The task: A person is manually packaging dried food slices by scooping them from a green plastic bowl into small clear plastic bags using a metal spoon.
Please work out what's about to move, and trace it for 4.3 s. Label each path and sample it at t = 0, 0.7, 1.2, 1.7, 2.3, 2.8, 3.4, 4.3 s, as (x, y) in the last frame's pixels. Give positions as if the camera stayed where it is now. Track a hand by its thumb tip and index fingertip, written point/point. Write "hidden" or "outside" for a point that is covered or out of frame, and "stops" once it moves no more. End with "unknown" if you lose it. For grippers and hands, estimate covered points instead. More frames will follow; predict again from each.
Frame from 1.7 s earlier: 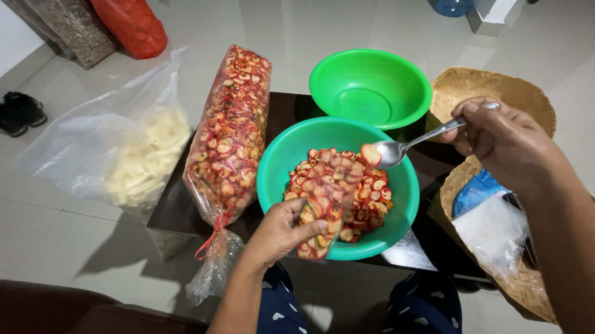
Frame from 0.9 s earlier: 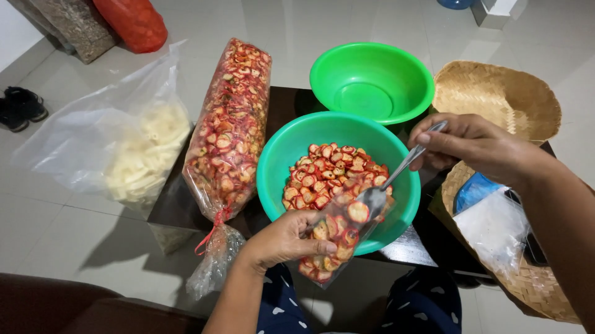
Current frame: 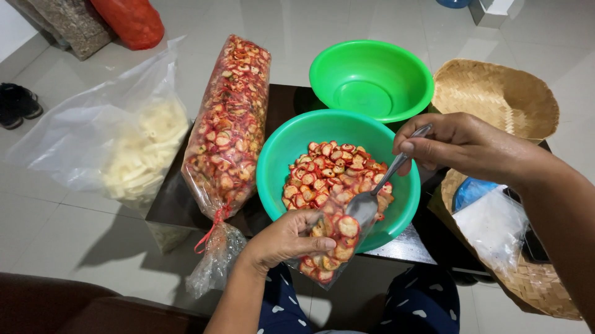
metal spoon: (389, 173) (414, 121) (377, 164) (349, 154) (341, 152) (333, 153) (326, 156) (421, 142)
small clear bag of red slices: (337, 236) (317, 227) (281, 193) (274, 192) (272, 193) (274, 194) (272, 193) (331, 227)
left hand: (333, 246)/(337, 236) (317, 237)/(321, 225) (287, 194)/(284, 181) (280, 190)/(276, 182) (275, 195)/(271, 186) (277, 194)/(273, 186) (277, 191)/(272, 182) (333, 240)/(337, 225)
right hand: (404, 146)/(391, 171) (450, 93)/(438, 98) (397, 152)/(393, 149) (365, 145)/(362, 142) (351, 144)/(349, 142) (343, 146)/(340, 144) (351, 143)/(347, 144) (456, 111)/(446, 124)

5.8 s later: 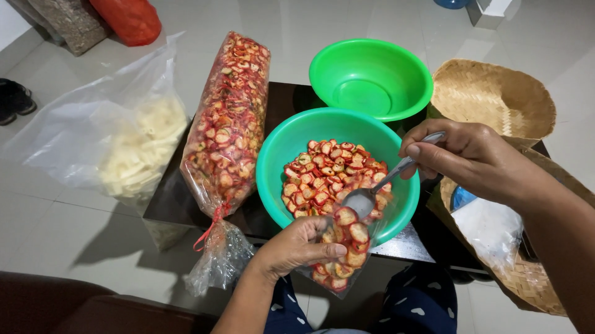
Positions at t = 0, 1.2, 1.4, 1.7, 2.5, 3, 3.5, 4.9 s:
metal spoon: (390, 176) (441, 106) (424, 143) (390, 183) (387, 198) (360, 189) (354, 188) (417, 155)
small clear bag of red slices: (347, 244) (312, 193) (297, 182) (289, 169) (292, 168) (278, 171) (281, 179) (304, 195)
left hand: (344, 251)/(347, 239) (316, 202)/(309, 183) (302, 183)/(295, 167) (280, 161)/(277, 158) (281, 150)/(278, 149) (286, 166)/(275, 152) (285, 173)/(275, 161) (310, 202)/(308, 187)
right hand: (413, 149)/(399, 163) (495, 86)/(482, 97) (466, 133)/(453, 139) (423, 178)/(415, 180) (412, 196)/(404, 196) (375, 188)/(371, 184) (373, 184)/(367, 181) (453, 139)/(439, 146)

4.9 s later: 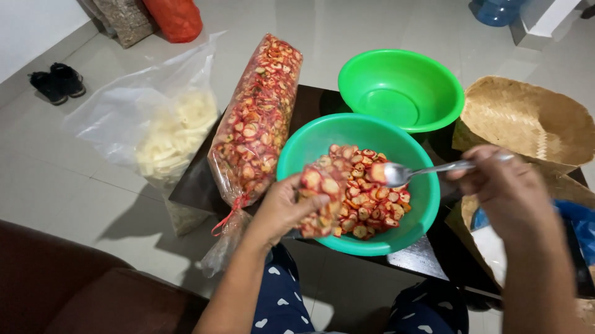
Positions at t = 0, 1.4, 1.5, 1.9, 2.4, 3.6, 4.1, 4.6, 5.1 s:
metal spoon: (441, 168) (430, 183) (430, 184) (428, 181) (435, 155) (396, 187) (392, 189) (455, 175) (464, 181)
small clear bag of red slices: (323, 195) (354, 240) (354, 241) (351, 242) (345, 233) (310, 199) (307, 198) (332, 219) (354, 251)
left hand: (328, 202)/(328, 187) (354, 245)/(363, 233) (353, 243)/(366, 230) (351, 245)/(363, 228) (343, 240)/(350, 226) (318, 197)/(313, 179) (314, 196)/(310, 181) (335, 230)/(339, 211) (357, 263)/(364, 248)
right hand: (479, 155)/(464, 160) (457, 163)/(439, 173) (459, 164)/(439, 170) (459, 163)/(438, 166) (475, 144)/(462, 140) (406, 177)/(404, 174) (412, 174)/(405, 178) (495, 153)/(486, 161) (502, 153)/(488, 162)

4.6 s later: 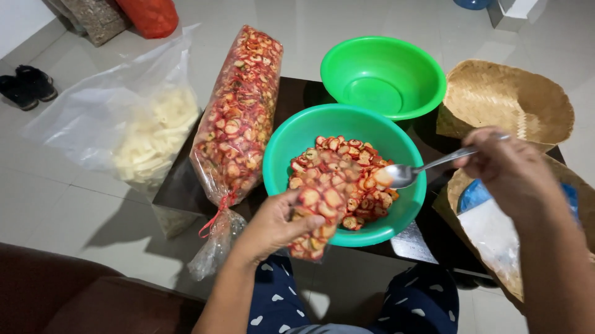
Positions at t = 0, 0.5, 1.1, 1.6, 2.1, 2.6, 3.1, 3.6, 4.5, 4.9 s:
metal spoon: (439, 161) (447, 168) (419, 188) (408, 186) (400, 193) (411, 183) (429, 163) (409, 177) (408, 182) (413, 180)
small clear bag of red slices: (320, 213) (343, 245) (347, 251) (343, 253) (343, 253) (339, 251) (308, 203) (307, 201) (308, 203) (312, 205)
left hand: (323, 224)/(326, 205) (346, 256)/(353, 241) (348, 261)/(362, 246) (344, 260)/(358, 245) (344, 258)/(354, 245) (342, 255)/(352, 242) (311, 212)/(310, 192) (316, 206)/(311, 185) (316, 208)/(310, 187) (319, 210)/(316, 190)
right hand: (477, 138)/(469, 146) (484, 137)/(471, 147) (445, 161)/(432, 180) (430, 162)/(418, 178) (428, 174)/(407, 176) (444, 167)/(425, 167) (458, 154)/(452, 154) (420, 176)/(419, 170) (431, 168)/(422, 172) (442, 167)/(434, 167)

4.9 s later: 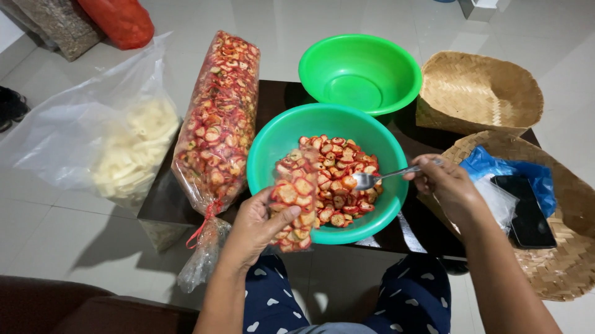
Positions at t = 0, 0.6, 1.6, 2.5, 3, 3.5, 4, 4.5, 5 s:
metal spoon: (394, 173) (434, 168) (413, 189) (422, 185) (403, 194) (390, 199) (394, 196) (425, 157) (385, 176)
small clear bag of red slices: (295, 206) (329, 240) (336, 254) (332, 254) (335, 254) (336, 258) (332, 258) (320, 229) (281, 200)
left hand: (302, 210)/(298, 191) (332, 251)/(339, 234) (340, 260)/(348, 247) (338, 262)/(350, 243) (338, 260)/(348, 245) (339, 261)/(344, 251) (337, 258)/(350, 244) (322, 236)/(323, 215) (284, 197)/(275, 182)
right hand: (420, 158)/(413, 159) (476, 142)/(464, 150) (444, 168)/(435, 174) (457, 159)/(447, 168) (429, 171)/(419, 181) (416, 186)/(406, 186) (424, 186)/(414, 185) (468, 143)/(459, 148) (404, 170)/(399, 168)

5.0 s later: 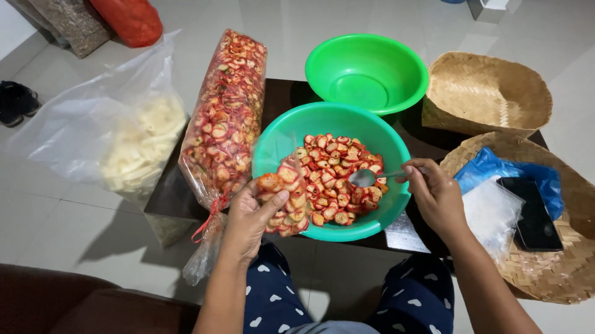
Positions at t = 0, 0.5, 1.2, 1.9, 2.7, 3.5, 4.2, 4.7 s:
metal spoon: (389, 174) (383, 186) (381, 187) (377, 187) (371, 189) (376, 194) (365, 199) (378, 188)
right hand: (408, 168)/(403, 166) (393, 179)/(391, 175) (395, 180)/(390, 176) (393, 173)/(387, 178) (388, 174)/(384, 176) (393, 180)/(387, 181) (380, 184)/(373, 188) (404, 168)/(395, 170)

